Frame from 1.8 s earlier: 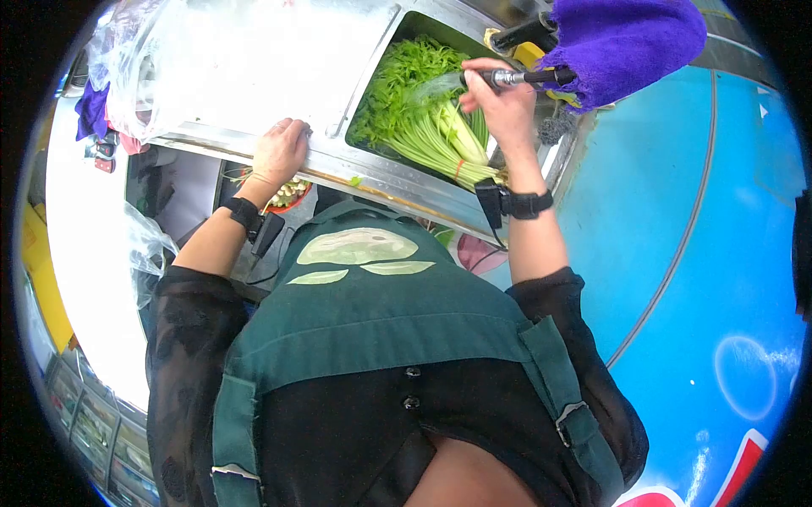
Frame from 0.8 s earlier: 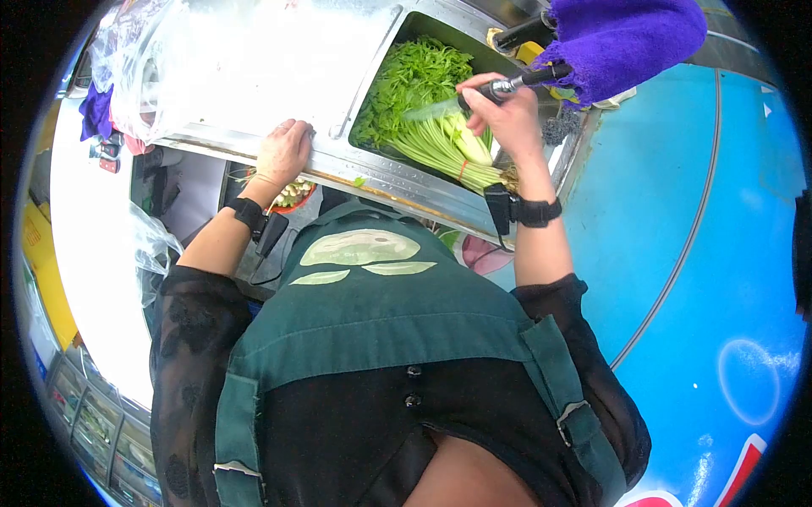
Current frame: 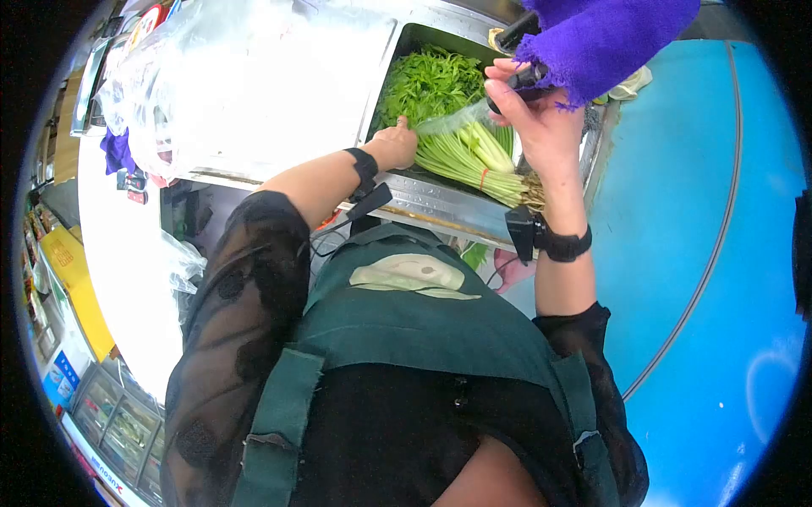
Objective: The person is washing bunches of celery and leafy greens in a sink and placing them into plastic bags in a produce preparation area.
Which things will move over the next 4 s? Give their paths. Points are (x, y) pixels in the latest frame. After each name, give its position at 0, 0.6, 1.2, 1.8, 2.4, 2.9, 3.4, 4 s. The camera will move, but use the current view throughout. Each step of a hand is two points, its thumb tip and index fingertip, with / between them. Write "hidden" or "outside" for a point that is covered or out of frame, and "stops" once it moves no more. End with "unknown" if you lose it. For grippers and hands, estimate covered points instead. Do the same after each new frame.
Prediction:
yellowed celery leaf: hidden hidden hidden hidden hidden (403, 136) (418, 158) (420, 154)
left hand: (402, 154)/(406, 138) (394, 153)/(395, 125) (415, 157)/(405, 137) (403, 152)/(391, 135) (398, 155)/(386, 133) (393, 155)/(388, 136) (411, 149)/(416, 142) (415, 159)/(412, 156)
right hand: (489, 88)/(497, 69) (445, 140)/(437, 138) (438, 144)/(435, 137) (399, 153)/(400, 132) (401, 144)/(402, 127) (418, 143)/(413, 134) (427, 152)/(428, 149) (424, 162)/(426, 158)

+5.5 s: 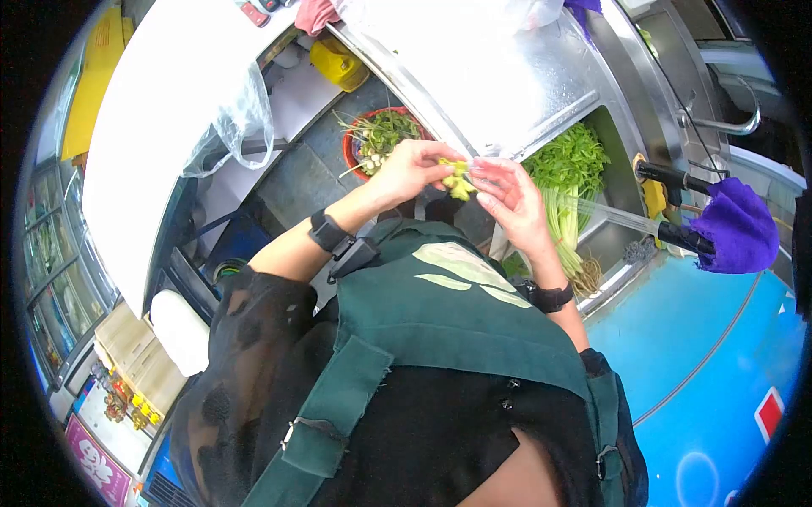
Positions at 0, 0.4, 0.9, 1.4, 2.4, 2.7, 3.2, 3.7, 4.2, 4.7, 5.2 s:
yellowed celery leaf: (457, 180) (371, 166) hidden hidden hidden hidden hidden hidden hidden hidden hidden
left hand: (453, 169)/(463, 159) (370, 163)/(371, 155) (384, 155)/(385, 154) (426, 102)/(428, 70) (466, 85)/(435, 51) (549, 228)/(570, 186) (546, 216)/(554, 202) (525, 174)/(525, 170) (515, 172)/(513, 168) (612, 206)/(609, 214) (606, 207)/(603, 200)
right hand: (483, 197)/(489, 163) (524, 194)/(524, 183) (581, 207)/(577, 201) (602, 208)/(599, 194) (608, 229)/(608, 218) (613, 223)/(609, 206) (611, 224)/(608, 209) (535, 217)/(528, 205) (527, 201)/(519, 188) (609, 218)/(605, 201) (620, 196)/(605, 185)

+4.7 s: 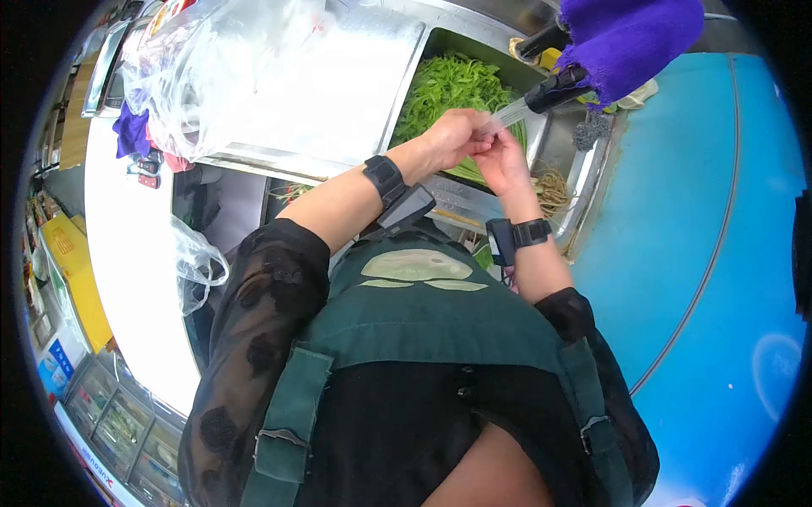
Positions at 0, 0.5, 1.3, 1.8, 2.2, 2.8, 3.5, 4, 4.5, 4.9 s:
clear plastic bag with red print: (209, 79) (209, 79) (209, 79) (209, 79) (201, 68) (169, 142) (180, 54) (178, 94) (224, 126) (274, 124)
left hand: (490, 115)/(495, 124) (491, 120)/(485, 115) (488, 118)/(491, 116) (353, 117)/(339, 84) (208, 111)/(188, 105) (253, 149)/(213, 75) (115, 75)/(125, 66) (94, 111)/(99, 80) (118, 123)/(135, 112) (188, 149)/(190, 135)
right hand: (503, 128)/(485, 115) (484, 101)/(467, 102) (561, 87)/(557, 76) (604, 39)/(598, 28) (505, 147)/(503, 137) (263, 88)/(252, 15) unknown

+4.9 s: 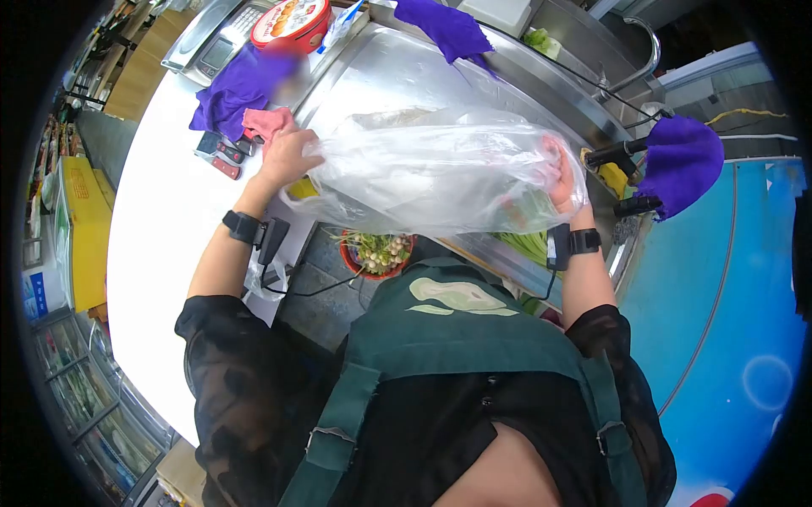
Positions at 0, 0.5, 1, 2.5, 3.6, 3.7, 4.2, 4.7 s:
black faucet spray head: (636, 205) (636, 205) (636, 205) (636, 205) (636, 205) (636, 205) (617, 171) (593, 113)
clear plastic bag with red print: (431, 171) (423, 166) (429, 168) (441, 163) (466, 161) stops
left hand: (320, 155)/(322, 142) (327, 143)/(335, 150) (372, 206)/(394, 180) (380, 135)/(404, 105) (426, 164)/(421, 121) (427, 171)/(412, 126) (414, 205)/(374, 173) (332, 257)/(304, 241)
right hand: (542, 153)/(540, 144) (550, 138)/(535, 136) (507, 138)/(531, 111) (474, 202)/(470, 199) (591, 223)/(594, 208) (619, 227)/(622, 218) (615, 179)/(618, 179) (569, 144)/(586, 112)

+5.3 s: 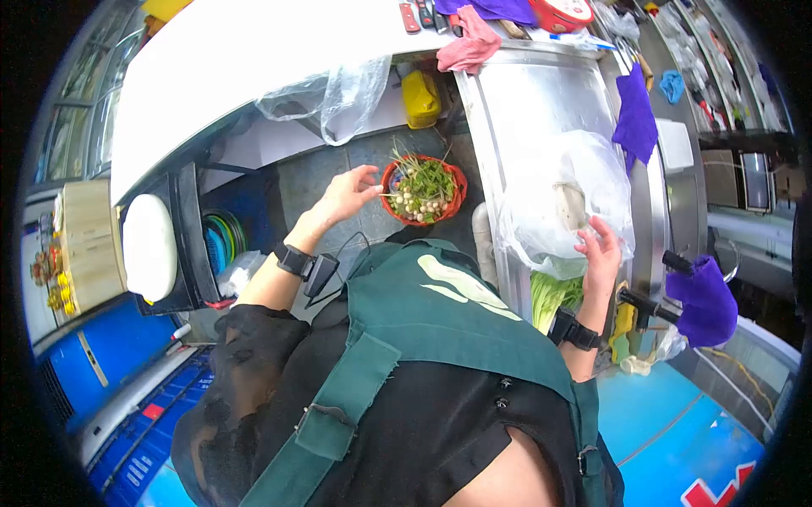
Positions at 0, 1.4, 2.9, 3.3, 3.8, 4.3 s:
clear plastic bag with green print: (332, 99) (332, 99) (433, 201) (408, 268) (557, 97) (530, 120)
left hand: (379, 189)/(376, 170) (324, 271)/(320, 247) (234, 197)/(241, 201) (173, 263)/(203, 193) unknown
right hand: (588, 233)/(595, 219) (549, 218)/(560, 203) (510, 410)/(559, 141) (543, 416)/(622, 326) unknown

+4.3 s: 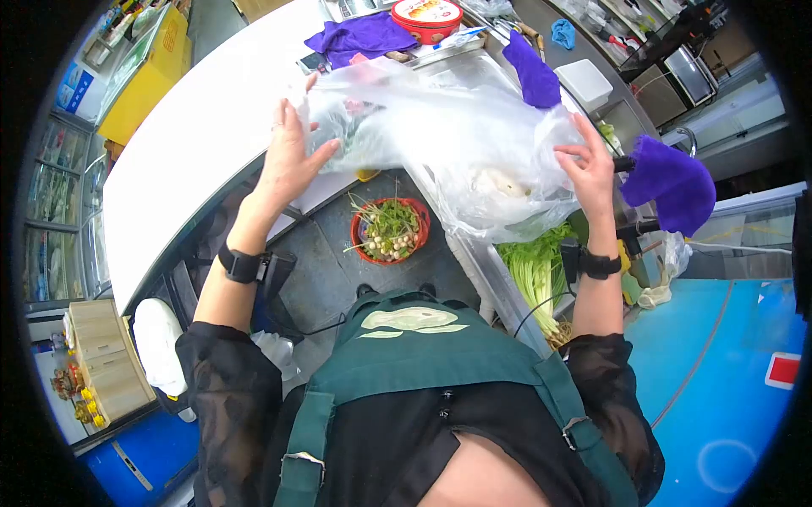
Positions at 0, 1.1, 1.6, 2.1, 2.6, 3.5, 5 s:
clear plastic bag with green print: (431, 120) (431, 95) (439, 108) (441, 108) (427, 112) (424, 121) (439, 100)
green vegetable scraps: hidden hidden (437, 66) (437, 66) (437, 66) (434, 77) (389, 56)
left hand: (332, 137)/(306, 76) (385, 77)/(372, 60) (381, 57)/(393, 62) (364, 61)/(384, 68) (344, 69)/(369, 72) (340, 79)/(362, 81) (357, 67)/(379, 70)
right hand: (565, 155)/(584, 113) (474, 104)/(504, 74) (497, 104)/(493, 80) (503, 96)/(496, 83) (452, 100)/(443, 85) (442, 105)/(438, 99) (432, 98)/(430, 90)

